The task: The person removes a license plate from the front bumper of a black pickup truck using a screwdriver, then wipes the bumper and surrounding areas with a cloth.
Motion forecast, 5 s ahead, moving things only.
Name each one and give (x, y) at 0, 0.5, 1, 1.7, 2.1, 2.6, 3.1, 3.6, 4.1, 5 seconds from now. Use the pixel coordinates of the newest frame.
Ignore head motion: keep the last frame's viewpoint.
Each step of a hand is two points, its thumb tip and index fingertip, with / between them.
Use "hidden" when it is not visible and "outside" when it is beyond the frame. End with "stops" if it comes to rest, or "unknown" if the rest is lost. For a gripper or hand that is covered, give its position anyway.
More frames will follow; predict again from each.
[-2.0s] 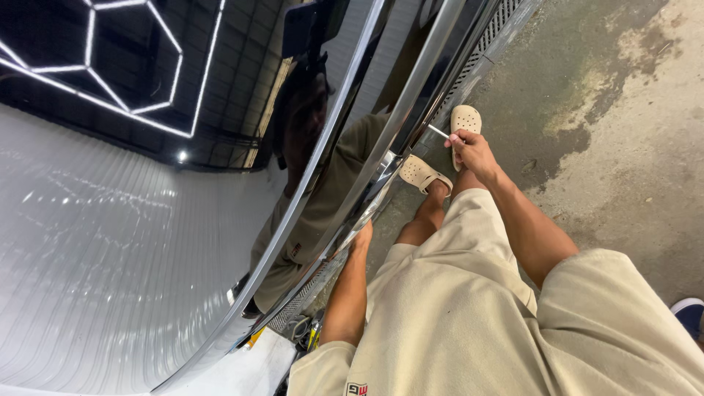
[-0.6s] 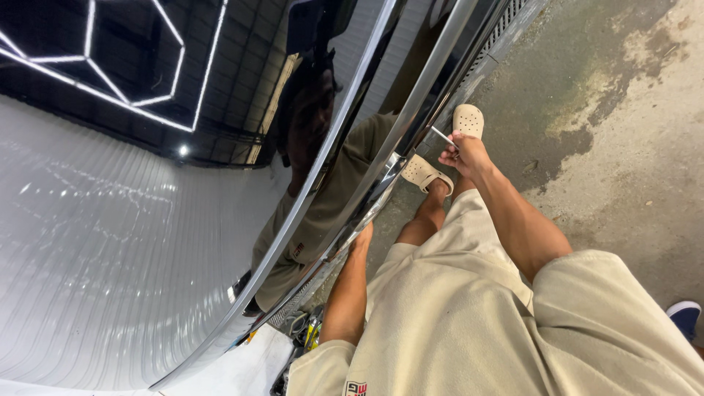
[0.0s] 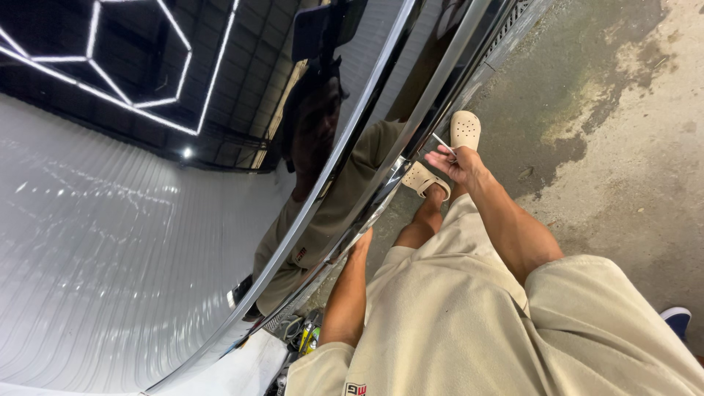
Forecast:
right hand: (450, 152)/(436, 147) (448, 143)/(439, 146) (444, 147)/(448, 159) (462, 145)/(453, 142) (464, 140)/(468, 132) (465, 152)/(461, 146) (470, 154)/(461, 151) (465, 156)/(468, 153) (470, 155)/(468, 158) (462, 153)/(457, 157)

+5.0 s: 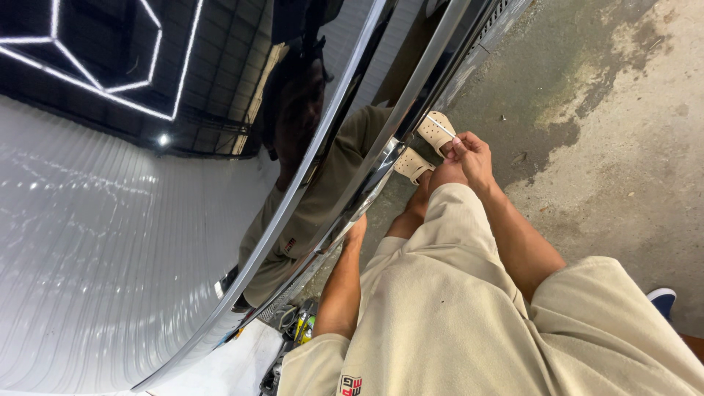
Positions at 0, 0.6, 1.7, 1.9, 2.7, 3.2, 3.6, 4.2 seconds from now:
right hand: (456, 139)/(450, 143) (451, 142)/(448, 149) (455, 134)/(449, 129) (450, 134)/(445, 132) (460, 136)/(454, 131) (450, 144)/(448, 139) (453, 141)/(455, 136) (460, 135)/(467, 126)

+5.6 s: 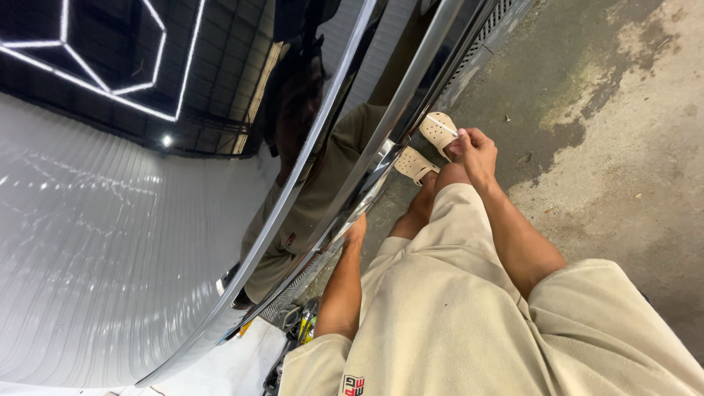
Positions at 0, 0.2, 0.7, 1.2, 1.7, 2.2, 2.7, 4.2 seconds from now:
bent metal screwdriver: (445, 128) (445, 130) (446, 133) (445, 127) (445, 127) (446, 129) (446, 128) (433, 137)
left hand: (358, 191)/(344, 184) (360, 193)/(347, 190) (357, 194)/(348, 193) (356, 201)/(350, 200) (357, 196)/(350, 196) (357, 196)/(353, 199) (359, 198)/(353, 200) (362, 193)/(344, 183)
right hand: (460, 132)/(456, 134) (459, 130)/(459, 124) (476, 129)/(453, 133) (458, 139)/(456, 134) (463, 134)/(473, 125) (478, 130)/(455, 132) (456, 139)/(455, 136) (434, 112)/(431, 119)

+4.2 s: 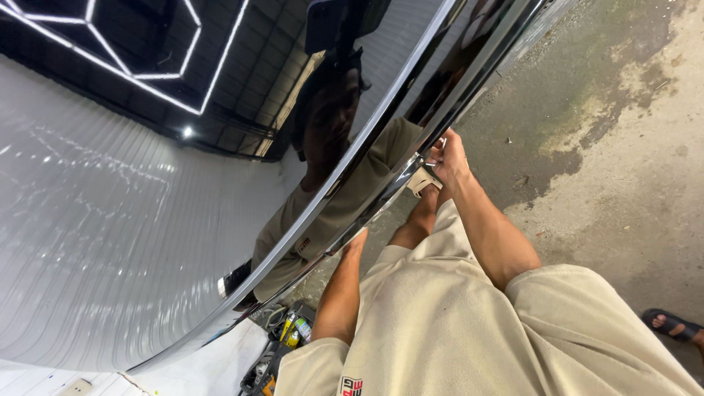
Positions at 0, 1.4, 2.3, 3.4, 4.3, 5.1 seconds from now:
bent metal screwdriver: (438, 151) (448, 150) (447, 153) (448, 150) (449, 150) (461, 145)
right hand: (441, 126)/(438, 133) (445, 128)/(446, 132) (443, 126)/(446, 131) (444, 126)/(444, 129) (445, 124)/(448, 127) (455, 101)/(446, 110)

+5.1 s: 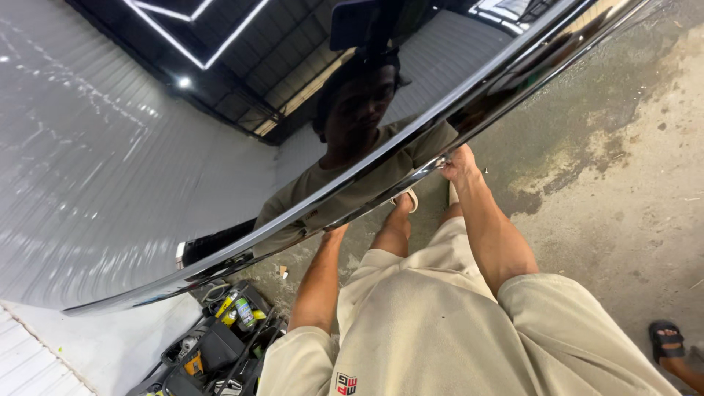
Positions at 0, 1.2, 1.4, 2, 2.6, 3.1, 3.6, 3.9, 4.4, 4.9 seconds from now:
white license plate: hidden hidden hidden hidden (393, 162) (424, 170) (386, 136) (380, 122) (378, 133) (380, 133)
bent metal screwdriver: (443, 163) (440, 145) (438, 145) (437, 147) (448, 141) (486, 153) (510, 121) (509, 130) (506, 143) (504, 154)
left hand: (346, 188)/(339, 178) (336, 202)/(331, 194) (338, 200)/(333, 192) (339, 196)/(335, 195) (340, 201)/(341, 198) (379, 199)/(376, 192) (365, 154)/(363, 144) (363, 153)/(357, 137) (366, 166)/(355, 143) (381, 159)/(378, 151)
right hand: (448, 121)/(438, 126) (432, 136)/(437, 135) (435, 131)/(432, 132) (438, 125)/(429, 138) (434, 143)/(438, 138) (476, 142)/(475, 142) (501, 122)/(498, 118) (481, 142)/(487, 141) (479, 153)/(484, 158) (497, 147)/(498, 149)

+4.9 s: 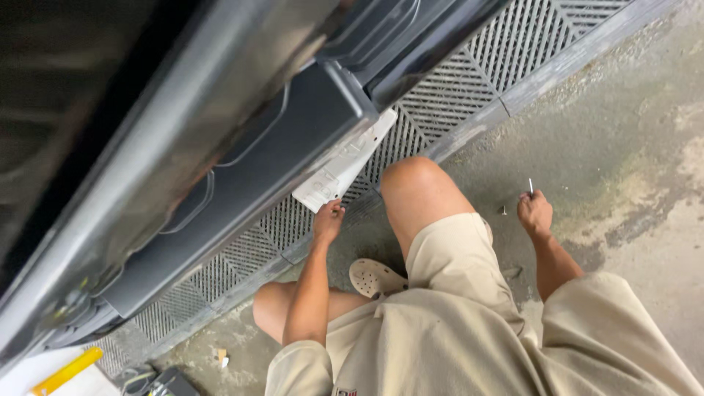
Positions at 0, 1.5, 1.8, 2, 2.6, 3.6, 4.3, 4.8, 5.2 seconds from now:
white license plate: (345, 165) (323, 191) stops
bent metal screwdriver: (531, 190) (385, 202) (396, 154) (398, 138) (393, 108) (326, 218) stops
small silver screw: hidden hidden (360, 202) (353, 206) (330, 219) (243, 215) stops
left hand: (348, 203)/(343, 191) (371, 211)/(377, 195) (353, 201)/(355, 191) (356, 205)/(353, 194) (342, 222)/(328, 212) (255, 223)/(244, 220) stops
right hand: (519, 180)/(522, 183) (377, 214)/(373, 205) (392, 176)/(386, 172) (394, 144)/(387, 144) (385, 103)/(380, 89) (414, 85)/(422, 69) (404, 82)/(410, 72) (399, 89)/(420, 85) (416, 79)/(419, 68)

